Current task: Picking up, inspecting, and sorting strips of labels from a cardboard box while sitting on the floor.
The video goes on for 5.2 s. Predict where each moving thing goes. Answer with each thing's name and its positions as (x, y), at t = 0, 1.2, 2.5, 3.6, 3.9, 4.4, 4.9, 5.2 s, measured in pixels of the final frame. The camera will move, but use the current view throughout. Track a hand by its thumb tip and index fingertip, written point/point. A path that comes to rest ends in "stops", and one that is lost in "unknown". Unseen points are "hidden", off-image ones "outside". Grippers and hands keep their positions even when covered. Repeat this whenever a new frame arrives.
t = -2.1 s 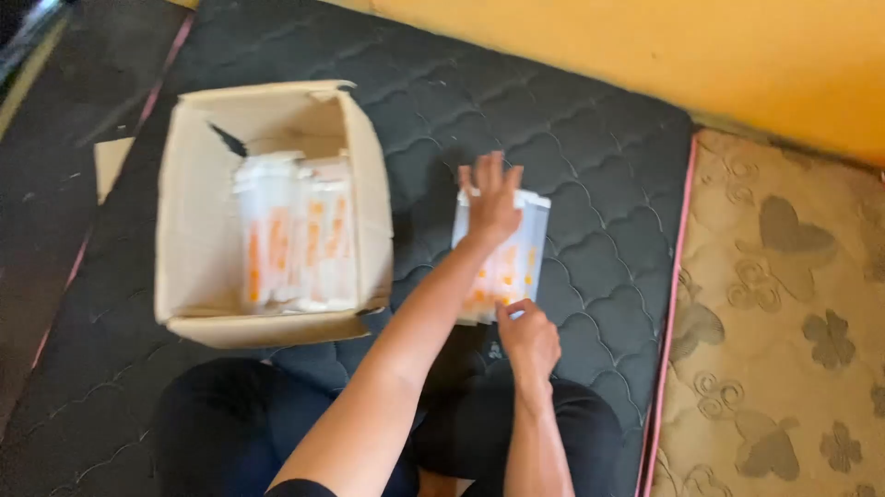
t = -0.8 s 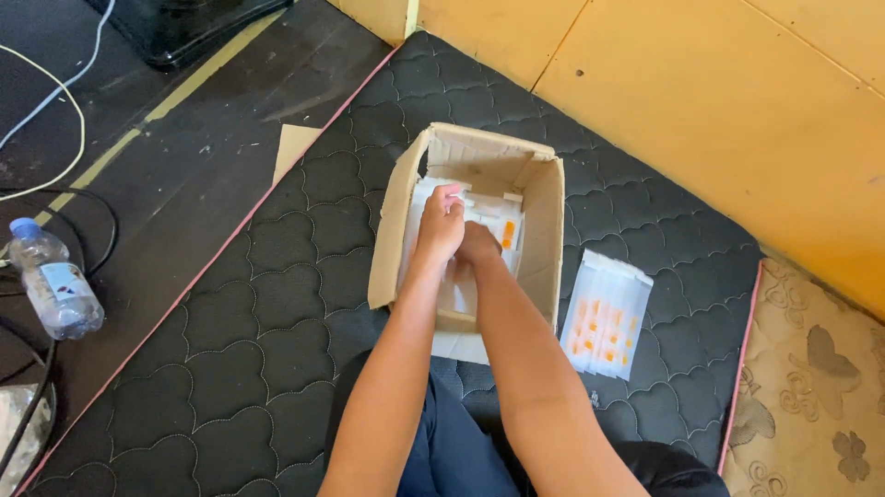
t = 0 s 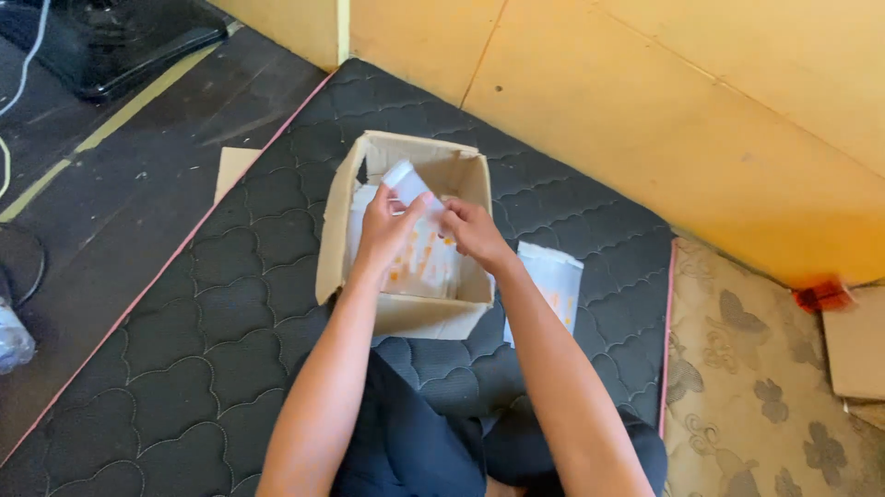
translucent label strip with orange print: (430, 208) (514, 375) (512, 372) (531, 393) (525, 388) (504, 413) stops
left hand: (427, 203)/(402, 184) (474, 367)/(478, 366) (476, 360)/(479, 361) (538, 393)/(535, 375) (537, 347)/(531, 361) (511, 342)/(505, 351) stops
right hand: (444, 217)/(438, 224) (564, 380)/(564, 377) (564, 377)/(562, 375) (537, 370)/(542, 356) (520, 386)/(530, 356) (496, 460)/(491, 454) stops

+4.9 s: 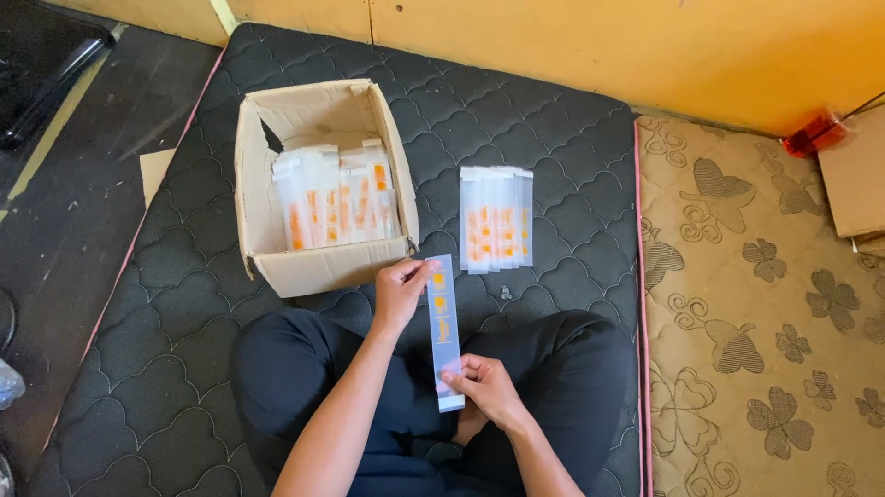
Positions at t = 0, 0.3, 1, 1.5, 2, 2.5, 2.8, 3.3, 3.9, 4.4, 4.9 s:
translucent label strip with orange print: (444, 333) (443, 332) (448, 324) (487, 318) (475, 315) (470, 297) (469, 295) (469, 297) (470, 298) (475, 297) (484, 300)
left hand: (437, 265)/(436, 277) (437, 265)/(436, 273) (426, 264)/(428, 267) (429, 315)/(424, 316) (415, 318)/(415, 326) (400, 297)/(401, 303) (397, 298)/(400, 294) (398, 297)/(399, 294) (399, 300)/(401, 295) (401, 302)/(404, 299) (441, 357)/(440, 356)
right hand: (444, 377)/(441, 372) (444, 377)/(442, 374) (455, 367)/(460, 367) (476, 329)/(477, 327) (448, 311)/(450, 309) (526, 290)/(526, 290) (523, 290)/(522, 290) (524, 291)/(523, 293) (523, 291)/(523, 291) (518, 292)/(520, 289) (498, 264)/(503, 264)

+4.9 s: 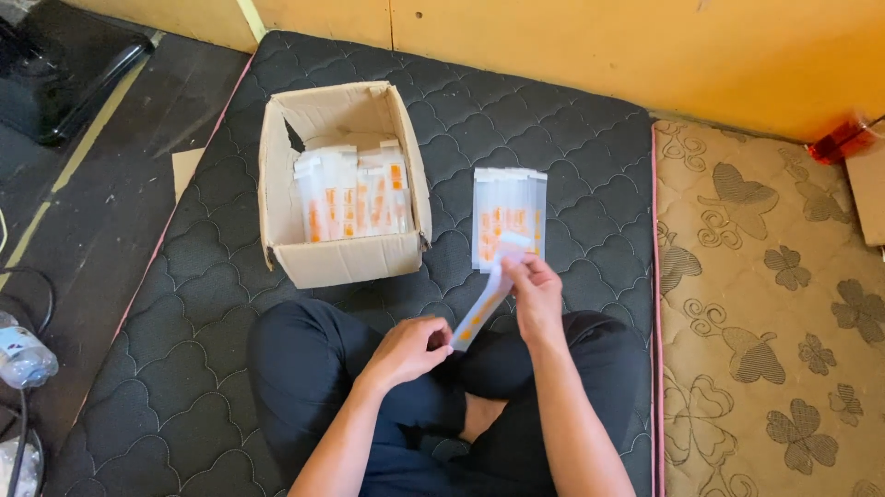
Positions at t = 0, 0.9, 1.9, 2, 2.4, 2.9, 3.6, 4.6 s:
translucent label strip with orange print: (491, 295) (450, 317) (448, 315) (448, 316) (449, 315) (447, 314) (449, 318) (466, 313)
left hand: (448, 351)/(446, 349) (443, 257)/(440, 269) (447, 259)/(447, 267) (445, 258)/(446, 267) (446, 259)/(446, 267) (445, 259)/(446, 266) (446, 259)/(448, 265) (461, 284)/(463, 283)
right hand: (506, 261)/(511, 261) (451, 359)/(451, 363) (450, 384)/(447, 378) (451, 383)/(448, 377) (452, 382)/(449, 376) (451, 382)/(448, 375) (452, 385)/(449, 388) (483, 287)/(464, 288)

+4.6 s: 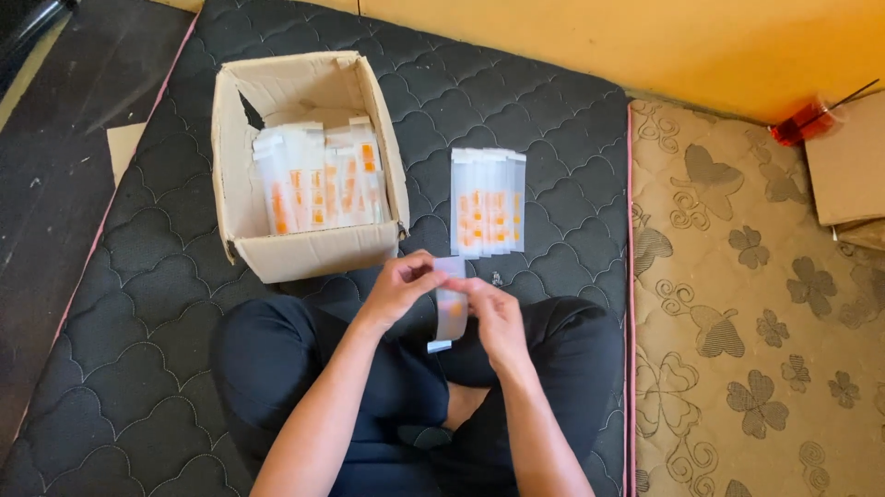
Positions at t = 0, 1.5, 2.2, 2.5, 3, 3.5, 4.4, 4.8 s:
translucent label strip with orange print: (451, 306) (443, 329) (477, 304) (483, 300) (461, 293) (464, 289) (465, 290) (474, 294)
left hand: (445, 276)/(447, 275) (437, 260)/(439, 260) (413, 268)/(415, 271) (410, 302)/(409, 303) (404, 298)/(405, 294) (405, 297)/(405, 291) (403, 297)/(403, 294) (406, 309)/(406, 307)
right hand: (468, 280)/(449, 281) (455, 383)/(439, 383) (516, 338)/(522, 338) (511, 299)/(535, 299) (450, 290)/(450, 292) (504, 282)/(505, 285) (505, 282)/(505, 284) (516, 275)/(515, 276)

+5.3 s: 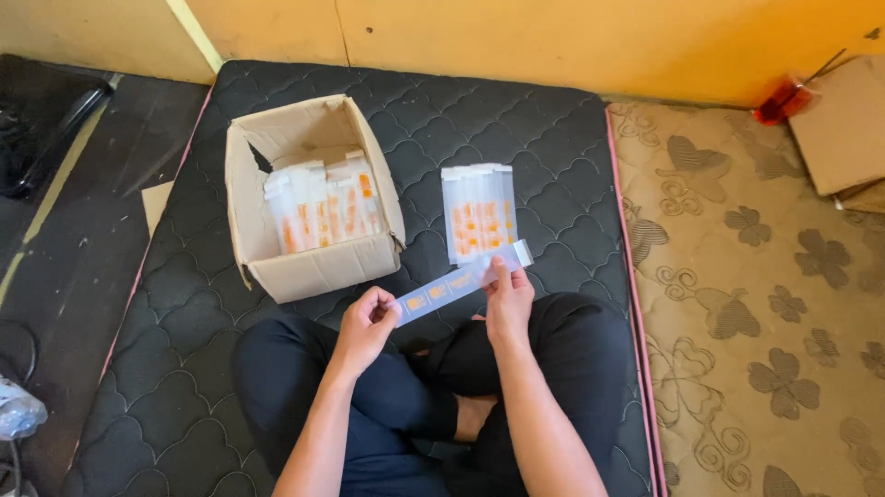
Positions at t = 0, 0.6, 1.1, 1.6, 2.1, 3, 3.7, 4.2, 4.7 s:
translucent label strip with orange print: (459, 283) (446, 262) (431, 281) (433, 291) (427, 301) (429, 288) (446, 290) (425, 283) (420, 281)
left hand: (400, 315)/(400, 314) (435, 256)/(433, 252) (408, 233)/(410, 238) (413, 242)/(416, 245) (414, 250)/(417, 254) (395, 245)/(398, 247) (398, 303)/(396, 304) (371, 297)/(370, 300) (363, 291)/(364, 294)
right hand: (494, 253)/(493, 255) (439, 254)/(438, 256) (444, 327)/(440, 330) (448, 348)/(443, 349) (430, 362)/(425, 362) (454, 337)/(455, 340) (412, 293)/(415, 302) (484, 270)/(484, 270) (483, 271)/(481, 268)

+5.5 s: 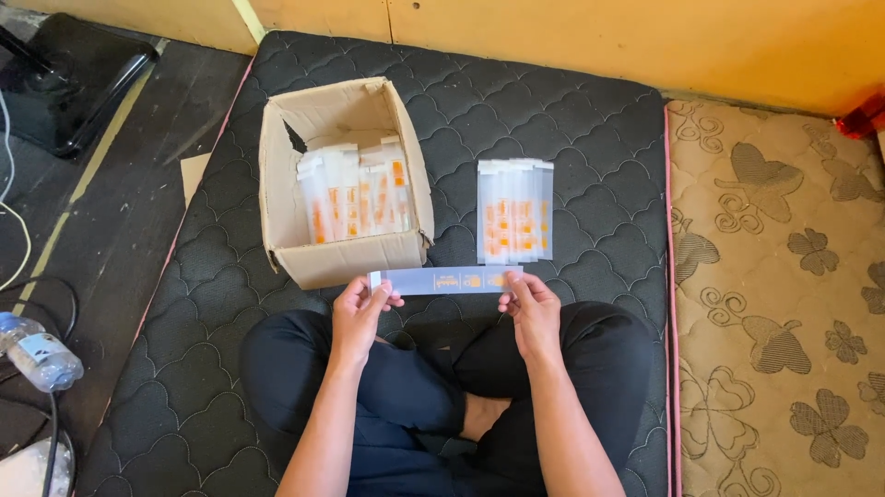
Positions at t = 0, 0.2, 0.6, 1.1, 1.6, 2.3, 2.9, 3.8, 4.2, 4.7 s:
translucent label strip with orange print: (447, 280) (445, 280) (447, 279) (482, 317) (468, 315) (459, 316) (457, 316) (452, 317) (452, 317) (471, 317)
left hand: (388, 289)/(389, 286) (388, 288)/(389, 287) (390, 289)/(389, 285) (457, 332)/(457, 304) (471, 264)/(472, 278) (444, 250)/(452, 252) (444, 249)/(453, 253) (442, 251)/(448, 256) (442, 250)/(448, 258) (470, 309)/(467, 315)
right hand: (511, 277)/(508, 273) (511, 276)/(508, 273) (504, 277)/(504, 274) (501, 278)/(504, 274) (469, 298)/(484, 267) (470, 359)/(469, 354) (468, 358)/(467, 352) (464, 367)/(459, 357) (465, 367)/(458, 365) (475, 318)/(476, 317)

